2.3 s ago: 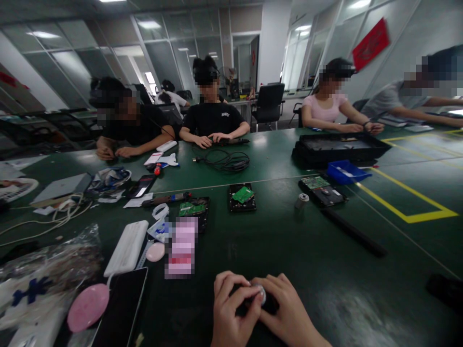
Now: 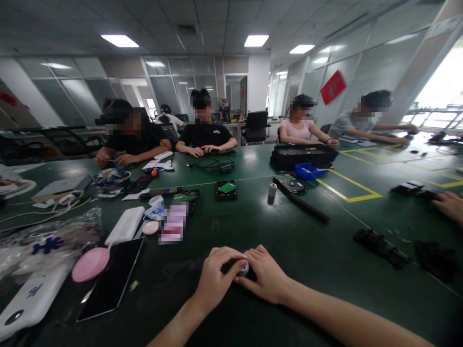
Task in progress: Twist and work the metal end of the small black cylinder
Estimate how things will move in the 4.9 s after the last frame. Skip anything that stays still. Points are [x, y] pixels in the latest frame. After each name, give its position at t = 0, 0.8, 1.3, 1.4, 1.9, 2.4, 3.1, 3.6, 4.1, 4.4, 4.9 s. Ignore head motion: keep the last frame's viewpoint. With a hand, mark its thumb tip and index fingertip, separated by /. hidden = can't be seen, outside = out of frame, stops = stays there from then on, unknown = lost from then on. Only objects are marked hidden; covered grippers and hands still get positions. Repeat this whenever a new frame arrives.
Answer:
small black cylinder with metal end: [244, 268] [244, 268] [240, 268] [240, 269] [243, 267] [242, 267] [249, 278] stops
left hand: [243, 261]/[246, 260] [245, 265]/[246, 263] [247, 279]/[243, 260] [248, 278]/[242, 256] [248, 281]/[242, 259] [251, 283]/[244, 264] [259, 294]/[249, 273] stops
right hand: [236, 279]/[239, 268] [241, 277]/[240, 249] [242, 268]/[240, 263] [240, 266]/[240, 265] [262, 256]/[262, 256] [266, 264]/[264, 261] [252, 270]/[247, 271] [249, 273]/[246, 275] [274, 267]/[271, 266] [277, 277]/[267, 256] [252, 272]/[253, 266]

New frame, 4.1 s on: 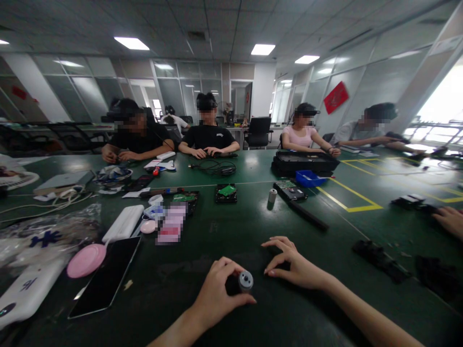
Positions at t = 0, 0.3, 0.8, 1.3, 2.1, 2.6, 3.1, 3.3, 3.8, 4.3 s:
right hand: [271, 274]/[267, 273] [273, 284]/[264, 262] [249, 277]/[250, 272] [248, 288]/[245, 260] [275, 273]/[270, 260] [272, 275]/[267, 258] [249, 278]/[245, 272] [250, 280]/[245, 273] [246, 277]/[245, 277] [270, 277]/[265, 269]

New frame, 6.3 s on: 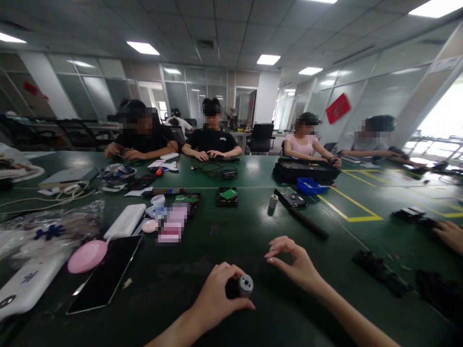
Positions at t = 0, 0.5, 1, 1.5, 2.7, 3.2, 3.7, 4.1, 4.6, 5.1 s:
left hand: [255, 311]/[246, 284] [256, 310]/[246, 283] [254, 308]/[246, 283] [254, 309]/[245, 283] [187, 215]/[181, 199] [175, 210]/[173, 202] [171, 221]/[176, 208] [176, 220]/[181, 208] [244, 300]/[242, 265] [242, 296]/[246, 273]
right hand: [268, 260]/[269, 256] [273, 283]/[268, 272] [247, 281]/[243, 280] [249, 278]/[248, 278] [266, 275]/[264, 273] [266, 275]/[264, 272] [265, 274]/[263, 272] [265, 274]/[263, 273] [263, 262]/[260, 260] [246, 281]/[246, 277]

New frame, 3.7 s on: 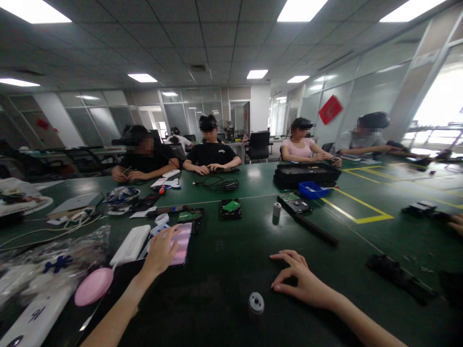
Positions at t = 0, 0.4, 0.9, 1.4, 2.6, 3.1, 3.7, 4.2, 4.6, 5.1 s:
small black cylinder with metal end: [256, 306] [256, 306] [256, 306] [256, 304] [257, 305] [255, 306] [256, 311] [256, 319] [255, 320] [252, 319]
left hand: [176, 240]/[180, 227] [181, 239]/[185, 226] [256, 322]/[250, 283] [254, 318]/[255, 291] [254, 323]/[255, 301] [252, 337]/[254, 297] [254, 329]/[259, 307] [251, 316]/[257, 309] [251, 315]/[254, 310] [229, 295]/[231, 283]
right hand: [276, 290]/[274, 288] [276, 291]/[274, 289] [271, 278]/[268, 275] [256, 300]/[255, 296] [259, 325]/[249, 292] [255, 330]/[249, 286] [256, 332]/[245, 303] [252, 342]/[245, 311] outside/[247, 317] outside/[243, 314]

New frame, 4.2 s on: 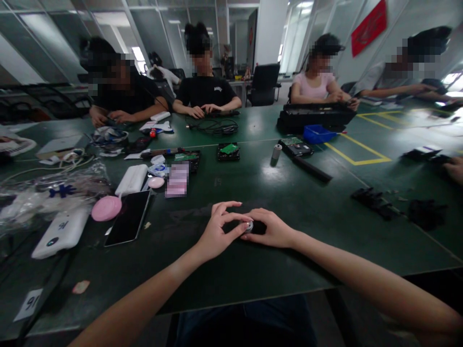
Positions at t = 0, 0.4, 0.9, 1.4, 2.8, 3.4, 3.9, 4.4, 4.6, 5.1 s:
left hand: [244, 224]/[249, 220] [244, 223]/[247, 220] [226, 214]/[227, 206] [231, 211]/[233, 209] [251, 240]/[246, 206] [250, 242]/[248, 212] [250, 242]/[248, 220] stops
right hand: [244, 239]/[239, 222] [242, 243]/[240, 226] [243, 244]/[237, 224] [243, 244]/[239, 226] [251, 214]/[247, 212] [272, 218]/[267, 211] [250, 221]/[244, 220] [245, 226]/[247, 224] [248, 219]/[247, 219] [277, 207]/[275, 206]

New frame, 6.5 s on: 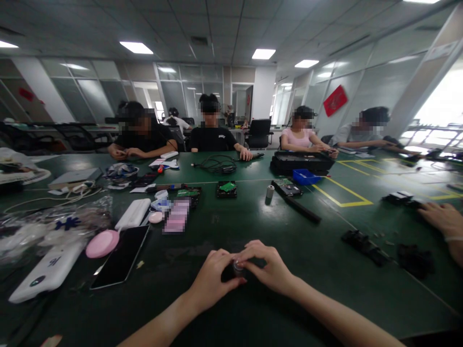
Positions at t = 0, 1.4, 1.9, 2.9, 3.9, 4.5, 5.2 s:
right hand: [241, 264]/[236, 263] [268, 259]/[257, 234] [267, 258]/[255, 236] [243, 268]/[237, 260] [240, 268]/[234, 263] [243, 266]/[239, 258] [242, 267]/[238, 251]

